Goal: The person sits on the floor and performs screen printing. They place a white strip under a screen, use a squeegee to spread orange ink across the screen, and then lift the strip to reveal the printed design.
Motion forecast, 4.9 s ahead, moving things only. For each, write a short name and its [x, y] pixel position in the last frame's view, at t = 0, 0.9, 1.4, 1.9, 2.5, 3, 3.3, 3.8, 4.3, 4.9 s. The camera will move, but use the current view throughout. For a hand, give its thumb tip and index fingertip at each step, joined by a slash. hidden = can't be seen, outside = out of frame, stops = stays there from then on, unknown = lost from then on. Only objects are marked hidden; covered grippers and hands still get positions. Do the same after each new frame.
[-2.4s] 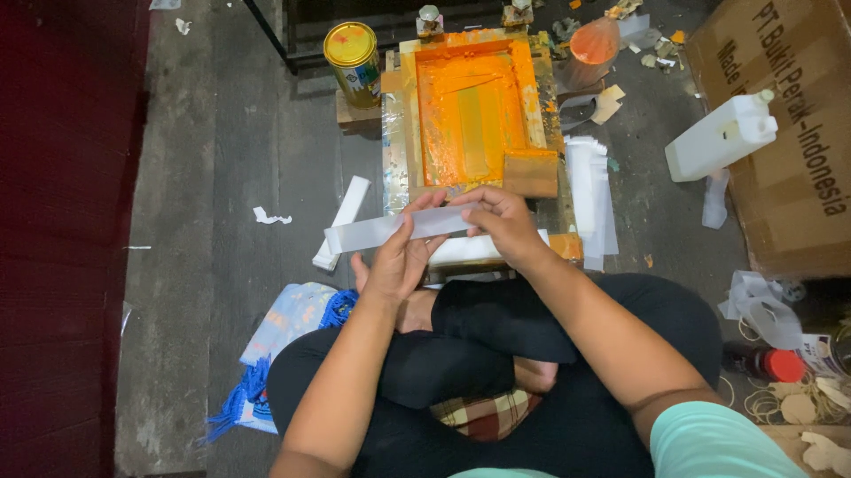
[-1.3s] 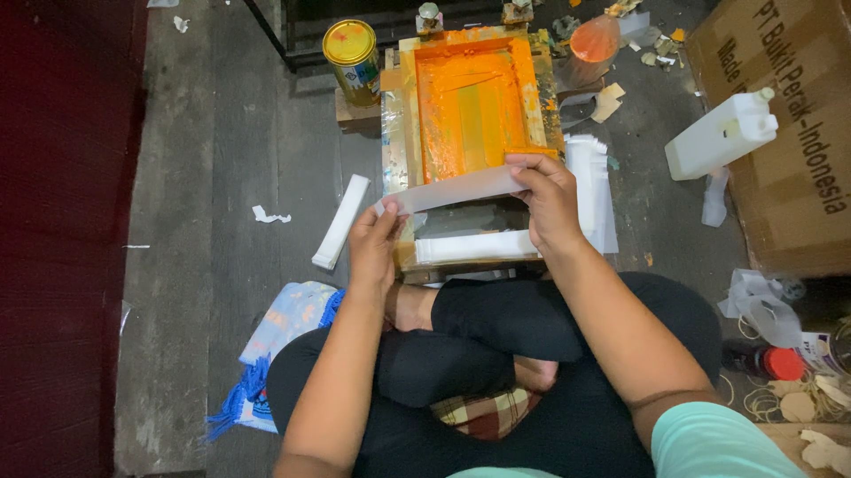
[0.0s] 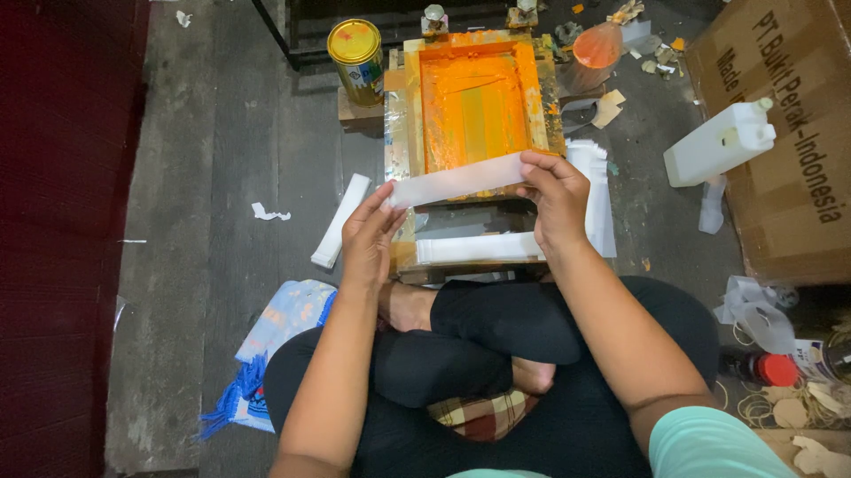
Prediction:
translucent white strip: [457, 181] [476, 189] [504, 214] [516, 219] [495, 222] [470, 222] [437, 218] [419, 216] [421, 212] [423, 205]
left hand: [390, 208]/[387, 186] [403, 211]/[397, 194] [430, 225]/[432, 204] [440, 228]/[443, 215] [418, 209]/[418, 220] [394, 199]/[397, 223] [357, 200]/[367, 222] [338, 200]/[349, 219] [350, 199]/[344, 209] [361, 200]/[343, 199]
right hand: [526, 172]/[522, 157] [489, 188]/[487, 183] [457, 217]/[449, 194] [450, 227]/[442, 209] [450, 225]/[440, 206] [451, 224]/[441, 205] [456, 220]/[448, 200] [457, 216]/[449, 193] [465, 211]/[456, 192] [473, 202]/[470, 184]

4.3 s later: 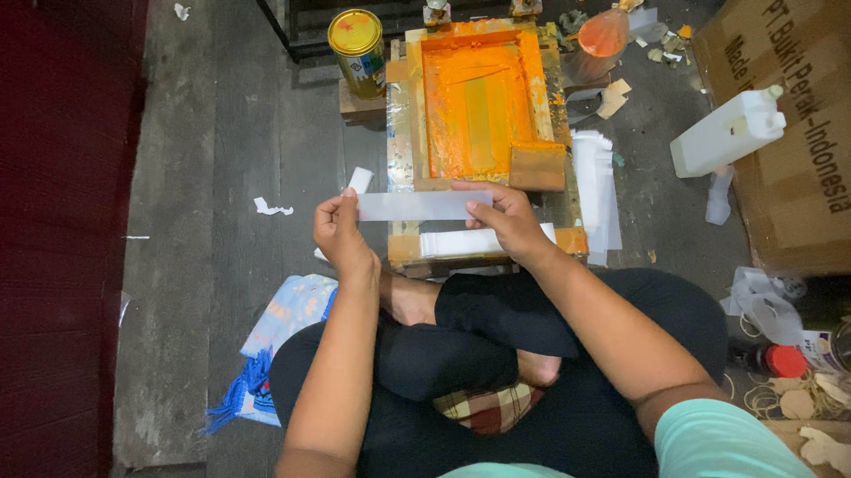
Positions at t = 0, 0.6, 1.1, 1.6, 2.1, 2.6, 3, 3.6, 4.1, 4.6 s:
translucent white strip: [423, 206] [425, 199] [425, 195] [421, 192] [406, 202] [396, 222] [403, 227] [404, 222] [416, 217] [433, 207]
left hand: [351, 193]/[345, 203] [362, 194]/[345, 193] [364, 193]/[344, 190] [348, 187]/[344, 179] [391, 199]/[394, 176] [431, 208]/[440, 190] [441, 214]/[450, 199] [433, 210]/[441, 196] [429, 208]/[435, 191] [426, 208]/[430, 190]
right hand: [468, 204]/[458, 184] [476, 195]/[473, 177] [485, 185]/[481, 170] [491, 181]/[482, 166] [477, 193]/[469, 178] [457, 213]/[452, 199] [450, 224]/[447, 217] [464, 210]/[461, 207] [476, 198]/[475, 197] [489, 185]/[487, 186]

